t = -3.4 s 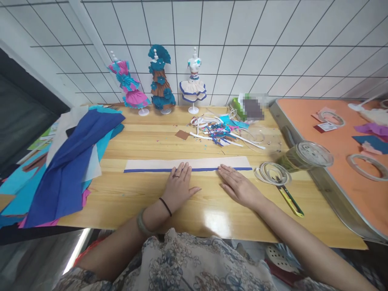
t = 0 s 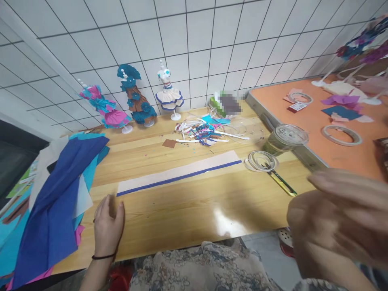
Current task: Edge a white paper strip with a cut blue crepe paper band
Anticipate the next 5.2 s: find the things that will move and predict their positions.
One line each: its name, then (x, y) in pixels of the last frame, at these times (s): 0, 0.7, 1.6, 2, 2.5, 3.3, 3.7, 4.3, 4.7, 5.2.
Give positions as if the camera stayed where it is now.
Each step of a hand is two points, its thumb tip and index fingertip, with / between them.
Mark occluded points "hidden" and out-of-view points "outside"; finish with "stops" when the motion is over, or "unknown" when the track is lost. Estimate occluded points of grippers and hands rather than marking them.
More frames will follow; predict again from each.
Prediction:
white paper strip with blue edge band: (181, 171) (177, 176) (175, 175) (175, 174) (175, 177) stops
yellow and black thread snips: (281, 183) (279, 179) (259, 187) (256, 188) (256, 188) (256, 189) (257, 189) (257, 190) (257, 190) (270, 187)
left hand: (122, 204)/(112, 193) (215, 162)/(210, 158) (234, 164)/(226, 161) (234, 163)/(226, 161) (232, 164)/(228, 161) (235, 163)/(229, 162) (238, 162)/(233, 161) stops
right hand: (292, 194)/(308, 193) (287, 191)/(282, 180) (259, 191)/(252, 186) (256, 193)/(251, 188) (257, 194)/(252, 187) (257, 195)/(252, 188) (257, 195)/(252, 188) (258, 195)/(253, 188) (257, 195)/(253, 188) (269, 190)/(263, 183)

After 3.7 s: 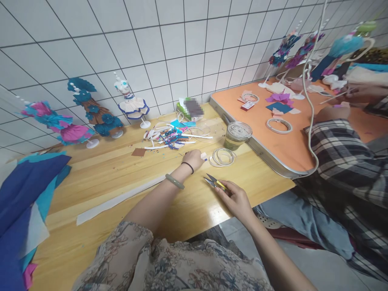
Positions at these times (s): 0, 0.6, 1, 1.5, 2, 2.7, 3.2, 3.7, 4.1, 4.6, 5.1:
yellow and black thread snips: (218, 184) (218, 185) (218, 184) (227, 180) (222, 165) (222, 170) (222, 173) (231, 172) (235, 163) (219, 183) (215, 175)
thin white tape roll: (223, 158) (223, 158) (223, 158) (223, 158) (223, 158) (226, 163) (225, 165) (231, 166) (230, 159) (221, 158) (221, 158)
right hand: (217, 189)/(215, 184) (217, 189)/(216, 183) (217, 189)/(216, 183) (225, 183)/(223, 177) (222, 168)/(223, 167) (224, 174)/(223, 171) (225, 177)/(223, 173) (231, 175)/(230, 172) (231, 165)/(232, 158) (221, 176)/(218, 187) (215, 169)/(212, 178)

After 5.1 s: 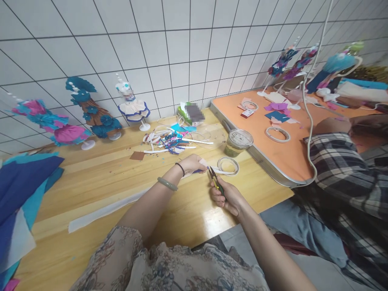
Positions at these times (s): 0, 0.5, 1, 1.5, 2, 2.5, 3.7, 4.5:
white paper strip with blue edge band: (141, 195) (141, 195) (140, 195) (139, 195) (139, 196) (138, 196) (140, 193) (133, 195)
yellow and black thread snips: (216, 183) (218, 185) (215, 181) (213, 181) (211, 176) (214, 175) hidden hidden
left hand: (207, 171)/(206, 171) (207, 170)/(206, 170) (207, 169)/(205, 171) (206, 167)/(204, 170) (205, 167)/(203, 170) (205, 166)/(203, 169) (205, 168)/(205, 170) (188, 183)/(187, 173)
right hand: (217, 176)/(213, 185) (218, 179)/(214, 188) (214, 173)/(211, 182) (213, 173)/(209, 183) (211, 168)/(208, 179) (213, 169)/(212, 179) (200, 170)/(202, 160) (199, 167)/(202, 159)

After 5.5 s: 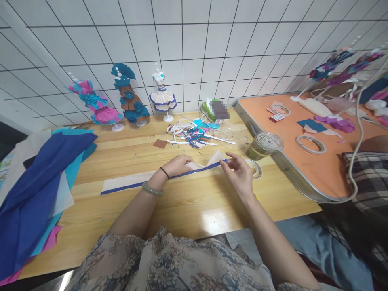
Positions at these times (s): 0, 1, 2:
white paper strip with blue edge band: (159, 176) (171, 173) (179, 167)
left hand: (191, 170)/(194, 166) (188, 170)/(184, 171) (180, 172)/(183, 168)
right hand: (222, 162)/(226, 155) (222, 162)/(228, 152) (233, 150)/(242, 139)

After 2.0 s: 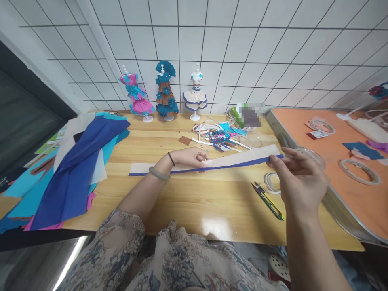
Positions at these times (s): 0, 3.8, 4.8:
white paper strip with blue edge band: (207, 165) (202, 191) (195, 157)
left hand: (207, 170)/(209, 166) (132, 183)/(135, 182) (134, 188)/(133, 188)

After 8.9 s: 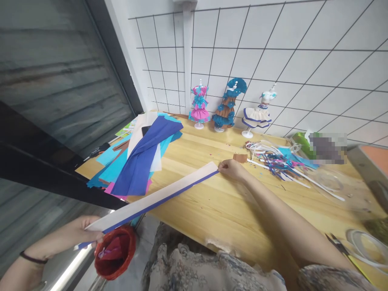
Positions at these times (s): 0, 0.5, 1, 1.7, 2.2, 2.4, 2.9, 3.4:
white paper strip with blue edge band: (159, 197) (163, 199) (171, 189) (198, 160) (209, 175) (212, 181) (223, 180) (235, 187)
left hand: (106, 234)/(106, 238) (112, 241)/(113, 243) (136, 260)/(137, 263) (222, 212)/(224, 207) (246, 217)/(247, 214) (249, 210)/(249, 207) (259, 210)/(261, 209) (232, 180)/(236, 179)
right hand: (220, 170)/(220, 171) (220, 171)/(220, 173) (210, 135)/(208, 132) (190, 90)/(183, 80) (199, 123)/(195, 113) (215, 159)/(215, 158) (246, 200)/(242, 195) (260, 202)/(251, 196)

